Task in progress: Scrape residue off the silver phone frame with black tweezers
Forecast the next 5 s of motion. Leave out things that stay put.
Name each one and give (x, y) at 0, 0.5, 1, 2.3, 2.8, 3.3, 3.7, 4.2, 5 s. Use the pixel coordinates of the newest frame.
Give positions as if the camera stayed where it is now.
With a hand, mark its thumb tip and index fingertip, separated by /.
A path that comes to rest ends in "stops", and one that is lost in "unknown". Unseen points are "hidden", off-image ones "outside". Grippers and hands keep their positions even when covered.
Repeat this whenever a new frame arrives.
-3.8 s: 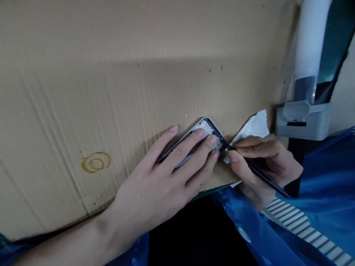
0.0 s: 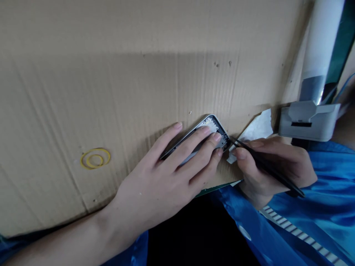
black tweezers: hidden hidden hidden (270, 163) (265, 164) (265, 164) (260, 163) (262, 166) (260, 164)

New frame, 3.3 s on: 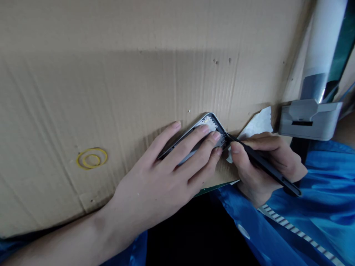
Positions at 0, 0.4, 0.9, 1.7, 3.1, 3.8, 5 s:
black tweezers: (265, 164) (259, 163) (262, 166) (260, 164) (301, 196) (323, 174) (277, 200)
silver phone frame: (195, 144) (195, 143) (196, 144) (194, 143) (200, 144) (198, 143) (199, 151)
left hand: (200, 176)/(220, 150) (200, 176)/(219, 149) (200, 175)/(220, 149) (200, 174)/(220, 150) (210, 181)/(212, 180) (204, 172)/(218, 153) (203, 174)/(215, 161)
right hand: (224, 150)/(239, 153) (223, 147)/(235, 153) (223, 148)/(238, 153) (224, 146)/(235, 151) (259, 184)/(258, 181) (303, 149)/(286, 153) (264, 173)/(268, 149)

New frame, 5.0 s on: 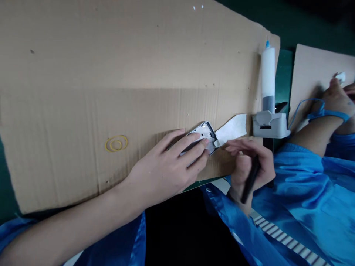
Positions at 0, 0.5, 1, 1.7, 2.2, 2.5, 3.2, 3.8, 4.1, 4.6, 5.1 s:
black tweezers: (251, 176) (249, 165) (262, 164) (251, 158) (249, 157) (247, 157) (246, 156) (246, 160) stops
right hand: (241, 157)/(242, 140) (221, 154)/(231, 153) (227, 150)/(239, 152) (224, 148)/(226, 148) (220, 148)/(225, 147) (219, 148)/(225, 147) (219, 148)/(226, 148) (220, 150)/(227, 150) stops

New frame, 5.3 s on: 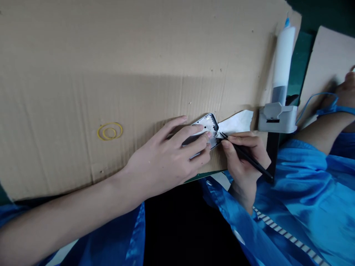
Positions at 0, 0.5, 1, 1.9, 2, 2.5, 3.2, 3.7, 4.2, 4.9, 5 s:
black tweezers: (247, 156) (248, 154) (242, 157) (235, 150) (233, 147) (232, 146) (238, 144) (237, 151) (240, 148) (240, 157) (242, 161)
silver phone frame: (196, 136) (196, 135) (194, 136) (196, 133) (189, 129) (191, 130) (195, 132) (203, 139) (202, 134) (193, 136) (194, 135)
white wiping cloth: (235, 123) (236, 122) (239, 123) (249, 119) (248, 118) (246, 118) (249, 121) (249, 122) (255, 122) (243, 125) (244, 127)
left hand: (201, 158)/(206, 149) (200, 158)/(207, 148) (199, 155)/(210, 144) (193, 144)/(211, 140) (181, 139)/(204, 138) unknown
right hand: (221, 144)/(226, 143) (223, 144)/(228, 143) (219, 144)/(224, 144) (224, 138)/(220, 143) (222, 137)/(220, 140) (223, 136)/(219, 138) (226, 137)/(221, 139) (224, 142)/(221, 143) (228, 143)/(227, 145) (222, 148)/(224, 150) (221, 148)/(223, 150)

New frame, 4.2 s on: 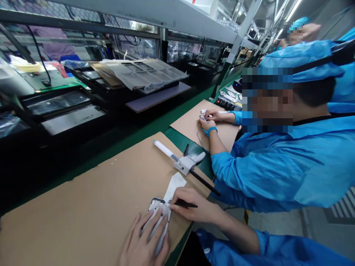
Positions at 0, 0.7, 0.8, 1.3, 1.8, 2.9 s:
black tweezers: (183, 204) (189, 208) (191, 209) (189, 206) (193, 198) (195, 202)
silver phone frame: (156, 221) (159, 224) (160, 223) (161, 221) (164, 220) (164, 219)
left hand: (162, 231)/(170, 215) (171, 236)/(173, 221) stops
right hand: (171, 210)/(176, 210) (178, 213)/(180, 213) (179, 213)/(180, 213) (177, 211)/(177, 210) (183, 199)/(186, 199) (185, 207)/(187, 204)

